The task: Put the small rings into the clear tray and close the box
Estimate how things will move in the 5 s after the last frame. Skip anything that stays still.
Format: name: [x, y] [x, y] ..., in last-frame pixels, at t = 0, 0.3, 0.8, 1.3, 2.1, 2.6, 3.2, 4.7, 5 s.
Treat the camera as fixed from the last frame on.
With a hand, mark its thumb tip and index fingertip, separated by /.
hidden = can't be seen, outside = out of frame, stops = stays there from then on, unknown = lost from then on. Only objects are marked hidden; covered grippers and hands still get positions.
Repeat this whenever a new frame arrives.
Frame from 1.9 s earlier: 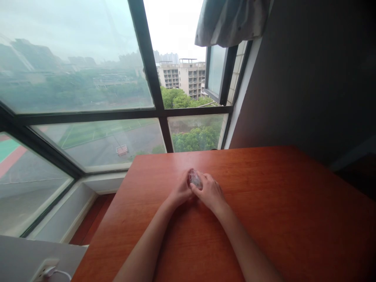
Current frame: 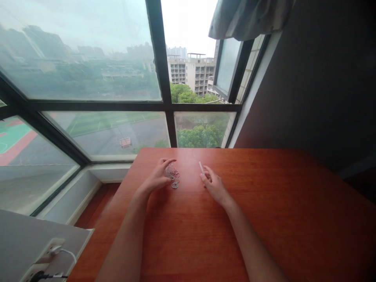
clear plastic tray: [169, 168] [166, 165] [178, 165] [186, 168] [182, 166] stops
clear plastic box lid: [201, 168] [202, 169] [205, 175] [203, 171] [198, 168] [196, 167] stops
left hand: [167, 180]/[177, 162] [165, 175]/[171, 157] [184, 169]/[176, 155] [185, 172]/[180, 160] [177, 174]/[180, 170] [177, 171]/[179, 169] [203, 182]/[202, 186] [205, 183]/[205, 186] [205, 183]/[205, 186]
right hand: [202, 175]/[202, 167] [202, 175]/[203, 167] [212, 172]/[206, 177] [211, 174]/[209, 170] [204, 180]/[200, 176] [203, 181]/[199, 173] [207, 176]/[208, 184] stops

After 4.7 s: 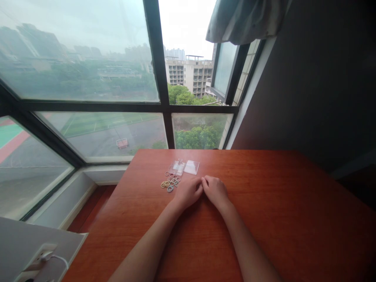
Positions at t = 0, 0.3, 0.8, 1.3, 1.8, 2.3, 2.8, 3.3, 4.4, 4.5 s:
left hand: [202, 185]/[203, 187] [202, 185]/[202, 188] [202, 185]/[202, 187] [202, 184]/[202, 187] [201, 184]/[202, 187] [201, 184]/[202, 187] [202, 185]/[203, 187] [202, 184]/[202, 187] [170, 167]/[171, 165] [174, 169]/[174, 165]
right hand: [204, 179]/[204, 186] [204, 179]/[205, 186] [204, 179]/[205, 186] [204, 179]/[205, 186] [204, 179]/[205, 186] [204, 179]/[205, 186] [204, 179]/[205, 186] [204, 179]/[205, 186] [197, 182]/[196, 171] [195, 183]/[194, 172]

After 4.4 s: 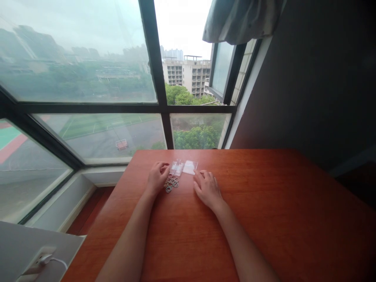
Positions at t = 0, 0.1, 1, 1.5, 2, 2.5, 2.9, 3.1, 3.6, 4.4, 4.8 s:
clear plastic tray: [176, 168] [177, 168] [199, 174] [192, 176] stops
clear plastic box lid: [190, 167] [190, 167] [212, 175] [204, 177] [202, 179] [203, 178] [202, 175] stops
pile of small colored rings: [171, 183] [172, 184] [180, 190] [188, 196] stops
left hand: [168, 167]/[169, 165] [172, 169]/[173, 166] [197, 182]/[198, 177] [186, 176]/[187, 171] [184, 176]/[185, 175] [187, 177]/[186, 176] [188, 177]/[187, 175] [188, 177]/[187, 174] [183, 204]/[182, 196] [189, 186]/[190, 187] [192, 186]/[192, 186]
right hand: [195, 183]/[194, 171] [193, 183]/[192, 172] [217, 177]/[216, 178] [212, 179]/[209, 177] [209, 180]/[206, 178] [213, 179]/[208, 177] [211, 177]/[206, 172] [211, 178]/[205, 173] [197, 189]/[195, 187] [199, 189]/[197, 192] [199, 185]/[197, 187]

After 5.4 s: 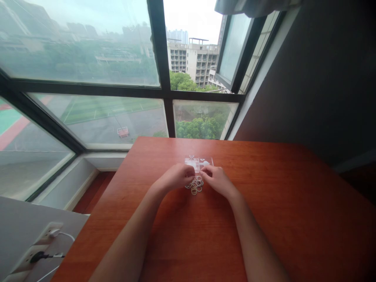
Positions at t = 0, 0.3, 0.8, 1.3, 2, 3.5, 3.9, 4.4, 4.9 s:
left hand: [192, 177]/[192, 181] [190, 176]/[191, 179] [193, 178]/[192, 180] [191, 176]/[191, 178] [196, 171]/[197, 173] [185, 159]/[186, 158] [188, 160]/[189, 161] [198, 165]/[198, 167] [192, 162]/[192, 163]
right hand: [202, 173]/[201, 176] [201, 178]/[202, 180] [201, 183]/[201, 184] [202, 184]/[200, 185] [200, 171]/[200, 172] [202, 180]/[202, 181] [203, 174]/[203, 175] [202, 166]/[203, 167] [203, 165]/[204, 166]

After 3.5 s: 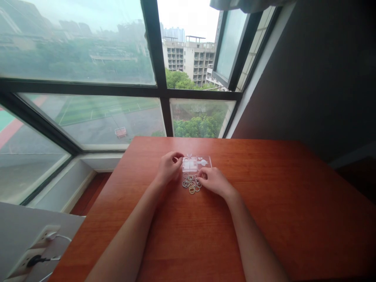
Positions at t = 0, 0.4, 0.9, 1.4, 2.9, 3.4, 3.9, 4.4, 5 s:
left hand: [182, 158]/[184, 158] [185, 160]/[187, 160] [196, 164]/[195, 166] [189, 161]/[189, 162] [183, 161]/[186, 159] [186, 162]/[188, 161] [196, 167]/[197, 167] [183, 158]/[183, 159] [182, 159]/[182, 159]
right hand: [200, 179]/[199, 180] [200, 173]/[200, 174] [200, 165]/[201, 166] [200, 164]/[202, 165] [199, 177]/[197, 176] [199, 174]/[198, 175] [201, 165]/[201, 167] stops

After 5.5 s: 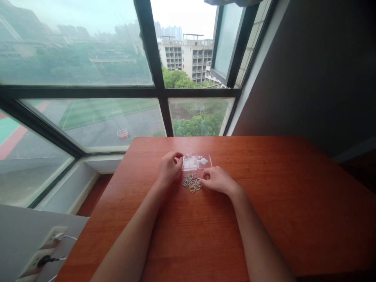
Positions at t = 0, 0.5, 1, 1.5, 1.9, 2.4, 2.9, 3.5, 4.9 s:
left hand: [182, 159]/[183, 158] [182, 159]/[184, 158] [198, 165]/[198, 166] [196, 166]/[197, 168] [182, 156]/[181, 158] [181, 158]/[182, 158] [181, 157]/[183, 158] [185, 158]/[186, 159] [196, 163]/[196, 165]
right hand: [202, 181]/[204, 183] [201, 179]/[202, 181] [203, 164]/[204, 166] [202, 165]/[203, 166] [202, 166]/[201, 167] [201, 169]/[199, 171] [196, 183]/[194, 184] [201, 165]/[201, 166] [202, 162]/[203, 163]

